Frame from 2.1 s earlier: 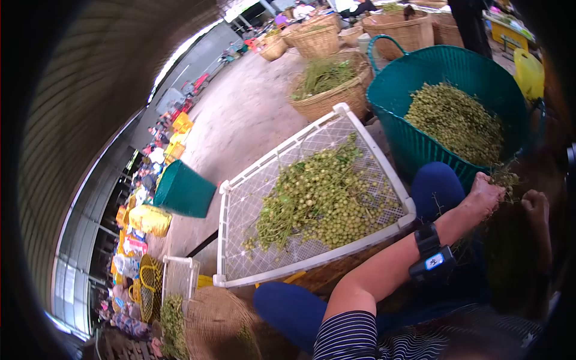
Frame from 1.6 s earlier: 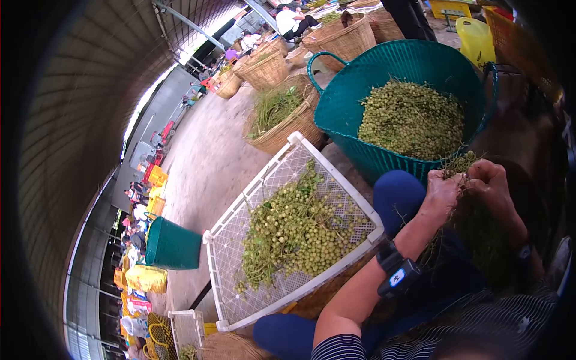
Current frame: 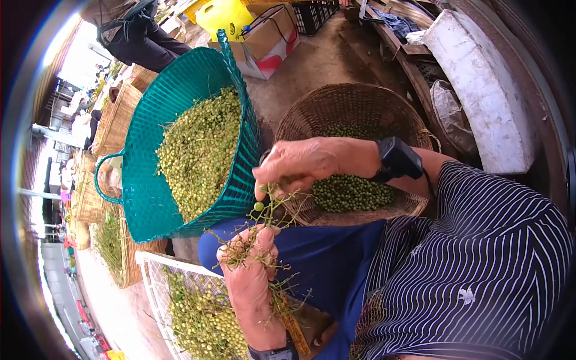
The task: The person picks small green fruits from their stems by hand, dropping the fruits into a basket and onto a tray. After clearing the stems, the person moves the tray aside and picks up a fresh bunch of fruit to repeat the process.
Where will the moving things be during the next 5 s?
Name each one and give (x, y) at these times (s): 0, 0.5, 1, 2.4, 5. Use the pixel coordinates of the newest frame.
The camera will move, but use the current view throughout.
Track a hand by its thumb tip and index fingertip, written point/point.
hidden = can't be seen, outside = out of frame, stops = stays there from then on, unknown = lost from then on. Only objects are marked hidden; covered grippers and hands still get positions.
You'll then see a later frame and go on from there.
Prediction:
bunch of thin, mostly stripped stems: (252, 240) (246, 242) (239, 254) (193, 308) hidden
left hand: (266, 227)/(269, 231) (261, 228)/(265, 234) (259, 239)/(259, 244) (197, 312)/(174, 302) unknown
right hand: (260, 182)/(269, 197) (258, 152)/(256, 163) (262, 218)/(265, 218) (236, 348)/(221, 326) unknown

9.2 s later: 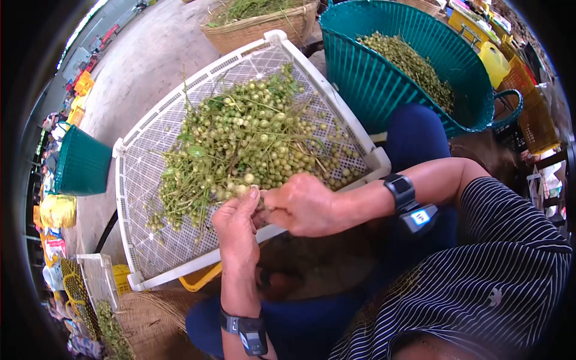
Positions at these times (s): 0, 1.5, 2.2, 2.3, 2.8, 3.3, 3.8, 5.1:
sprig of green fruits with a long stalk: (250, 196) (266, 194) (275, 202) (276, 202) (274, 203) (257, 194) (261, 198) (238, 218)
left hand: (253, 191)/(260, 192) (271, 198)/(276, 207) (282, 197)/(287, 215) (280, 196)/(285, 214) (277, 198)/(284, 215) (246, 185)/(254, 179) (253, 191)/(254, 177) (236, 194)/(237, 196)
right hand: (273, 216)/(284, 209) (273, 188)/(272, 193) (282, 195)/(268, 194) (279, 191)/(262, 187) (263, 187)/(266, 193) (264, 203)/(271, 202) (268, 199)/(277, 205) (274, 236)/(283, 233)

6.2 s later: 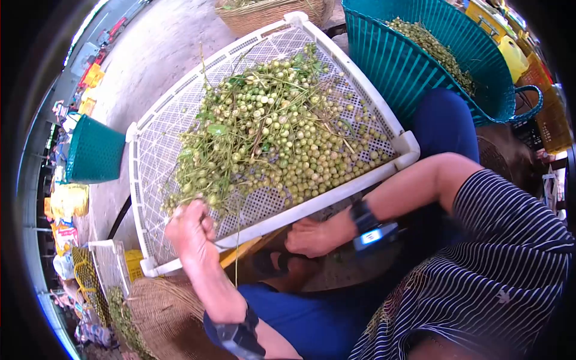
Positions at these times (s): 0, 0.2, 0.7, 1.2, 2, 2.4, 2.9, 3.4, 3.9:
white plastic mesh tray: (263, 144) (263, 144) (256, 138) (258, 128) (274, 159) stops
bunch of stems with small green fruits: hidden hidden hidden hidden (211, 214) (209, 203) (255, 172) (265, 166) (261, 161)
left hand: (193, 201)/(190, 202) (240, 203)/(213, 200) (239, 217)/(234, 217) (254, 203)/(251, 194) (221, 205)/(222, 204) (221, 191)/(224, 189) (271, 171)/(273, 171) (276, 161)/(275, 166) (265, 159)/(263, 155)
right hand: (303, 254)/(296, 258) (304, 221)/(292, 220) (227, 128)/(221, 135) (216, 149)/(217, 146) (249, 106)/(251, 110) (250, 140)/(252, 134) (286, 146)/(289, 144) (278, 150)/(266, 144) (286, 141)/(295, 141)

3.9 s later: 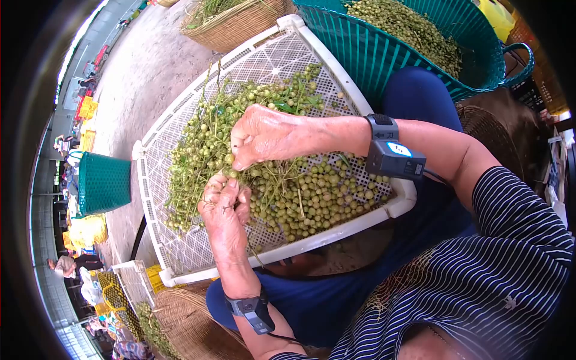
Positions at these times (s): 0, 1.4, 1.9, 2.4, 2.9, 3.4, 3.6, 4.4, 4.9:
bunch of stems with small green fruits: (229, 182) (231, 184) (230, 183) (221, 188) (229, 186) (210, 203) (209, 203) (211, 193) (213, 190)
left hand: (233, 178)/(233, 173) (242, 176)/(242, 180) (237, 177)/(239, 173) (230, 181)/(230, 178) (238, 177)/(242, 175) (205, 181)/(212, 184) (201, 183)/(208, 186) stops
right hand: (243, 162)/(254, 158) (245, 172)/(250, 163) (243, 166)/(263, 156) (242, 145)/(247, 148) (228, 161)/(231, 161) (251, 161)/(261, 153) (239, 168)/(248, 165) (232, 150)/(239, 153) (241, 176)/(237, 175)

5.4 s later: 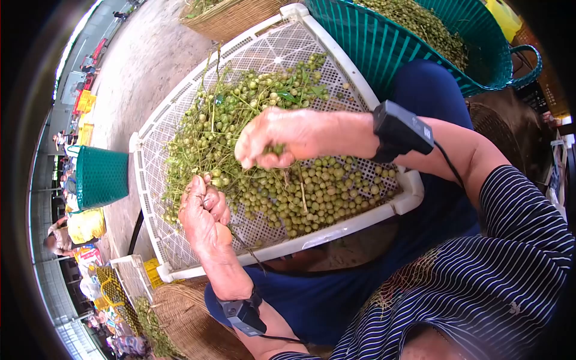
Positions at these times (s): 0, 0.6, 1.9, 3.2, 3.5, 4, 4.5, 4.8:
bunch of stems with small green fruits: (205, 185) (210, 184) (221, 187) (194, 211) (207, 209) (215, 208) (210, 210) (205, 213)
left hand: (195, 176)/(206, 179) (198, 174)/(210, 177) (209, 174)/(228, 180) (186, 189)/(186, 189) (198, 187)/(206, 189) (216, 185)/(218, 191) (207, 189)/(214, 194) (196, 190)/(204, 198)
right hand: (259, 163)/(249, 164) (244, 179)/(260, 176) (237, 144)/(249, 145) (244, 139)/(238, 136) (235, 113)/(239, 121) (232, 102)/(230, 110) (240, 127)/(241, 133) (249, 100)/(243, 103)

